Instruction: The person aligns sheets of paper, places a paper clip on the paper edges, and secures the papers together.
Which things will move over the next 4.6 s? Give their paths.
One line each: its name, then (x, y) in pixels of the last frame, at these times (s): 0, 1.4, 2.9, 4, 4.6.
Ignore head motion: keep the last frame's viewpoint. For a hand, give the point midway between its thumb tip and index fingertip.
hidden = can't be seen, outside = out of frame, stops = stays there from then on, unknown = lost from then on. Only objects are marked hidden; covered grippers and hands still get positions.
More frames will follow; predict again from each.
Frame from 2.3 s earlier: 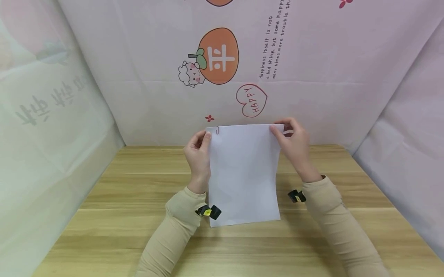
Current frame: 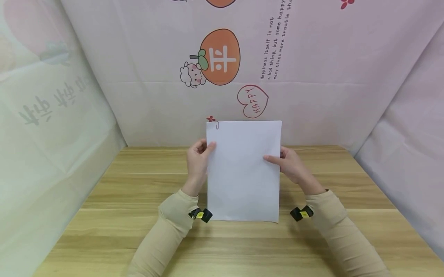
left hand: (219, 142) (223, 166) (222, 164) (221, 166) (220, 167)
right hand: (269, 154) (270, 153) (267, 164) (265, 168) (263, 167)

